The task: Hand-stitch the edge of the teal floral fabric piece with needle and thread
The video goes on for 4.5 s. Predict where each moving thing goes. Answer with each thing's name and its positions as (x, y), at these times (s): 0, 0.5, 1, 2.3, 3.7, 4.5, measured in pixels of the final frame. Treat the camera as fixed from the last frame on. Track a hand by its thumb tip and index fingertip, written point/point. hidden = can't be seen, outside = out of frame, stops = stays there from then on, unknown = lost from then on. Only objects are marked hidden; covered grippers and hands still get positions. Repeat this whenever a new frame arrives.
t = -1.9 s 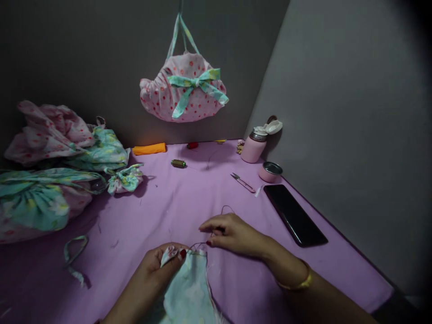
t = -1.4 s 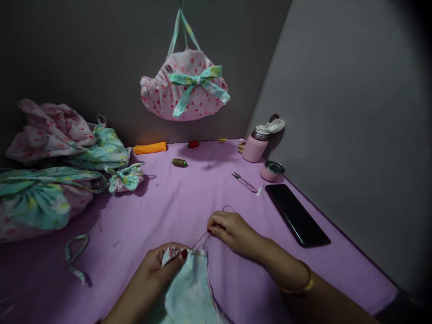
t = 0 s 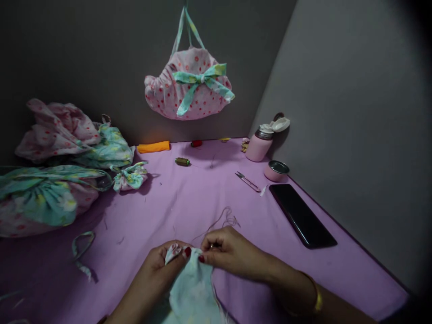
needle with dark thread: (203, 251) (203, 240) (198, 246) (199, 250) (199, 238) (281, 184)
left hand: (194, 248)/(194, 259) (192, 244)/(189, 258) (192, 244)/(195, 251) (195, 249)/(192, 262) (194, 248)/(185, 262) (195, 248)/(195, 261)
right hand: (200, 257)/(202, 260) (206, 241)/(203, 251) (201, 251)/(190, 254) (198, 257)/(197, 262) (201, 246)/(193, 238) (285, 178)/(294, 177)

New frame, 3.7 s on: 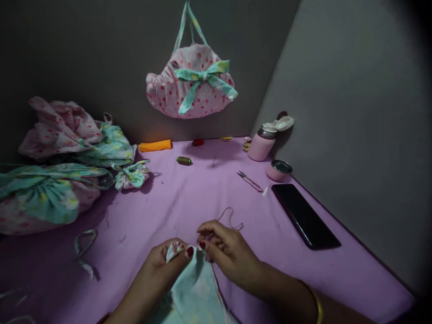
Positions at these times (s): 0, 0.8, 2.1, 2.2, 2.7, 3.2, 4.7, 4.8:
needle with dark thread: (200, 238) (284, 184) (202, 246) (204, 243) (201, 242) (197, 247) stops
left hand: (196, 247)/(186, 261) (196, 248)/(196, 261) (195, 246)/(190, 260) (195, 245)/(188, 260) (193, 244)/(191, 256) (194, 243)/(197, 250) (195, 247)/(193, 260) (195, 248)/(193, 259)
right hand: (202, 245)/(195, 237) (288, 177)/(298, 177) (204, 250)/(203, 254) (205, 247)/(206, 253) (206, 245)/(203, 252) (203, 252)/(187, 254) (202, 255)/(195, 258) (202, 255)/(195, 259)

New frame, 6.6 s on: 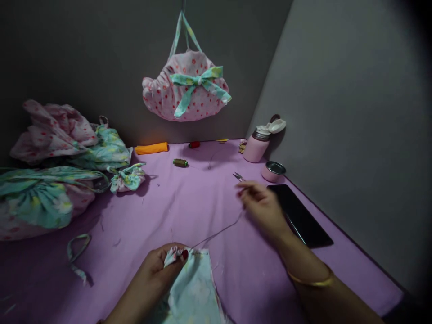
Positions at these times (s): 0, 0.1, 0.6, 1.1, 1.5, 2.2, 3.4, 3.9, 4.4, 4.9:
teal floral fabric piece: (192, 290) (192, 287) (191, 285) (193, 281) (192, 280) (192, 282) (194, 286) stops
needle with dark thread: (240, 194) (214, 231) (218, 212) (199, 244) (197, 243) (193, 248) (195, 250) (194, 250) (193, 250) (197, 237)
right hand: (243, 196)/(241, 189) (212, 233)/(206, 223) (220, 208)/(218, 213) (202, 245)/(200, 249) (202, 244)/(196, 253) (199, 251)/(185, 255) (196, 257)/(194, 262) (195, 256)/(193, 261) (194, 254)/(191, 260) (198, 247)/(189, 242)

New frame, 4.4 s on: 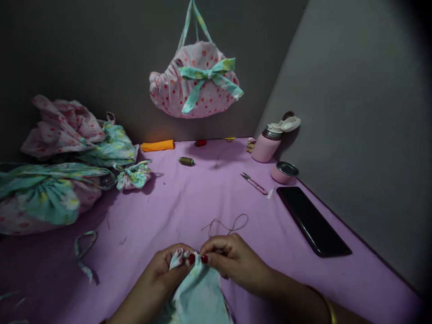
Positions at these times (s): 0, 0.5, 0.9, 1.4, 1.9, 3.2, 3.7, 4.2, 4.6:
teal floral fabric piece: (200, 293) (200, 295) (200, 295) (199, 297) (197, 300) (197, 309) outside outside (202, 300)
needle with dark thread: (200, 254) (205, 240) (229, 216) (331, 183) (312, 182) hidden hidden (267, 238) (217, 243)
left hand: (199, 254)/(198, 265) (201, 257)/(191, 272) (200, 254)/(195, 267) (199, 255)/(198, 265) (197, 252)/(194, 263) (193, 255)/(191, 262) (191, 258)/(189, 265) (192, 256)/(192, 263) (193, 247)/(182, 264)
right hand: (202, 258)/(198, 264) (206, 251)/(197, 245) (230, 210)/(232, 215) (345, 184)/(364, 185) (332, 177)/(331, 175) unknown

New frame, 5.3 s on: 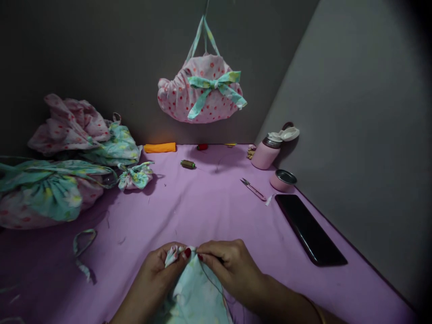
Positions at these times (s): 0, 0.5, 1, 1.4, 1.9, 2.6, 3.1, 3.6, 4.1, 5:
teal floral fabric piece: (196, 291) (196, 293) (198, 295) (198, 296) (196, 296) (196, 293) (198, 300) (197, 298) (198, 295) (194, 297)
needle with dark thread: (198, 252) (197, 253) (198, 255) (198, 255) (199, 256) (197, 255) (195, 256) (287, 197) (206, 247) (203, 253)
left hand: (193, 248)/(191, 264) (193, 248)/(190, 265) (193, 253)/(190, 266) (195, 254)/(189, 268) (196, 257)/(193, 268) (198, 256)/(194, 268) (201, 261)/(183, 273) (200, 255)/(196, 269) (200, 257)/(195, 271) (196, 253)/(193, 265)
right hand: (202, 257)/(186, 255) (202, 258)/(187, 258) (201, 261)/(191, 260) (200, 260)/(191, 263) (199, 264)/(194, 265) (197, 262)/(196, 265) (199, 259)/(192, 259) (299, 181)/(305, 189) (207, 248)/(206, 256) (204, 261)/(205, 269)

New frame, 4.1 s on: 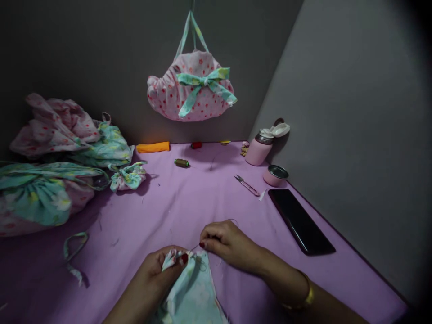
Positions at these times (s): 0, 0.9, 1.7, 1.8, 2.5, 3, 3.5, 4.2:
needle with dark thread: (200, 243) (197, 250) (192, 251) stops
right hand: (201, 244)/(200, 252) (198, 257)/(199, 265) (198, 256)/(181, 256) (198, 256)/(181, 255) (198, 258)/(191, 264) (195, 261)/(193, 267) (195, 261)/(190, 266) (194, 260)/(186, 254)

